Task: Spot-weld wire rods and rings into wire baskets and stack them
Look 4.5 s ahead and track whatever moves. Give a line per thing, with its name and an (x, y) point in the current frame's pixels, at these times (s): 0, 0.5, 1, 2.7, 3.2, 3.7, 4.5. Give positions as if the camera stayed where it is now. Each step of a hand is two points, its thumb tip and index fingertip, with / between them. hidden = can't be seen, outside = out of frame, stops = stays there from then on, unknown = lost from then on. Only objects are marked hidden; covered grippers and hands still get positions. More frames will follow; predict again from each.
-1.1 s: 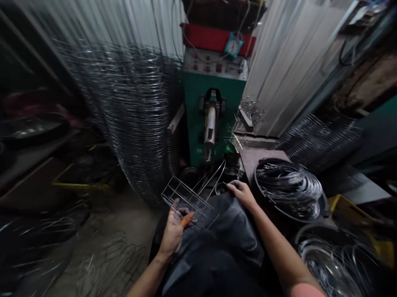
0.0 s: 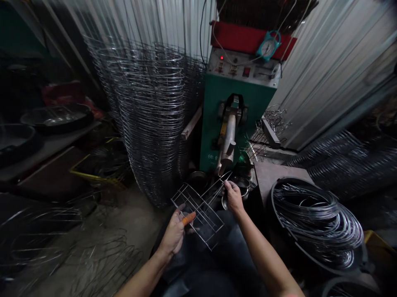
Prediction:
round wire basket: (198, 216) (198, 210) (196, 212) hidden hidden (198, 227) (195, 222)
short wire piece: hidden hidden hidden hidden hidden (315, 287) (228, 192)
right hand: (224, 180)/(224, 187) (225, 178)/(224, 183) (225, 215)/(221, 213) outside outside (318, 289)/(309, 283) (230, 192)/(229, 201)

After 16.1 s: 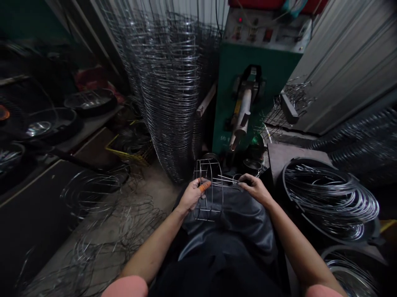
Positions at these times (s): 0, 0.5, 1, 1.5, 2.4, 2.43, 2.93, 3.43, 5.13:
round wire basket: (208, 190) (220, 170) (221, 165) (221, 165) (223, 161) (222, 160) (221, 161) (222, 158) (216, 197)
curved wire handle rods: (228, 179) (243, 158) (243, 154) (243, 153) (245, 151) (245, 151) (242, 153) (242, 149) hidden
left hand: (211, 182)/(209, 183) (223, 158)/(218, 160) (225, 154)/(220, 157) (226, 152)/(221, 154) (227, 151)/(222, 153) (227, 151)/(222, 153) (226, 148)/(220, 150) (225, 145)/(221, 148) (187, 180)/(206, 186)
right hand: (240, 182)/(240, 183) (253, 162)/(252, 162) (252, 157)/(251, 158) (252, 155)/(251, 156) (251, 163)/(249, 163) (249, 161)/(247, 161) (246, 156)/(245, 157) (246, 152)/(245, 154) (225, 194)/(225, 191)

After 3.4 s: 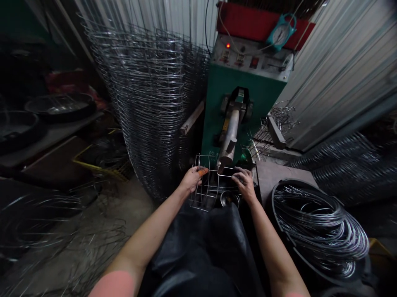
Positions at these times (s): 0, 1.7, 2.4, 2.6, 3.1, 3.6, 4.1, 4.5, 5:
round wire basket: (206, 182) (196, 234) (210, 222) (201, 227) (202, 209) (207, 196) stops
curved wire handle rods: (229, 172) hidden (250, 221) (238, 227) (228, 203) (229, 184) (228, 177) (231, 176) (235, 178)
left hand: (210, 169)/(205, 171) (161, 215)/(185, 219) (207, 229)/(200, 205) (200, 229)/(193, 207) (202, 203)/(195, 189) (208, 185)/(201, 177) (209, 179)/(202, 173) (210, 178)/(203, 176) (211, 177)/(203, 177)
right hand: (233, 177)/(232, 178) (208, 230)/(208, 225) (217, 232)/(212, 237) (221, 252)/(219, 243) (234, 197)/(234, 199) (230, 180)/(230, 182) (230, 175)/(230, 177) (235, 179)/(235, 176) (239, 181)/(242, 185)

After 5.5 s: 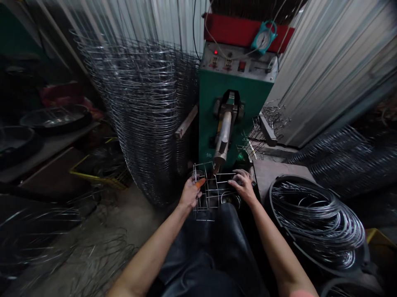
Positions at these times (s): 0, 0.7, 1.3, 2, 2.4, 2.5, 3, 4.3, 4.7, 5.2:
round wire basket: (206, 191) (205, 186) (207, 185) (187, 205) (193, 256) (189, 273) (204, 287) (208, 264) (209, 259) (206, 258)
curved wire handle rods: (226, 177) (224, 172) (225, 171) (236, 201) (198, 192) (205, 188) (213, 180) (216, 174) stops
left hand: (206, 178)/(199, 176) (205, 172)/(198, 171) (206, 170)/(200, 170) (168, 198)/(175, 189) (183, 204)/(187, 181) (188, 197)/(197, 181) (197, 184)/(201, 178) (206, 181)/(212, 176) (203, 178)/(212, 175) (202, 178)/(210, 175)
right hand: (228, 180)/(233, 183) (227, 174)/(231, 178) (227, 171)/(231, 176) (255, 207)/(253, 199) (213, 194)/(212, 192) (220, 190)/(216, 186) (230, 189)/(227, 189) (223, 179)/(221, 177) stops

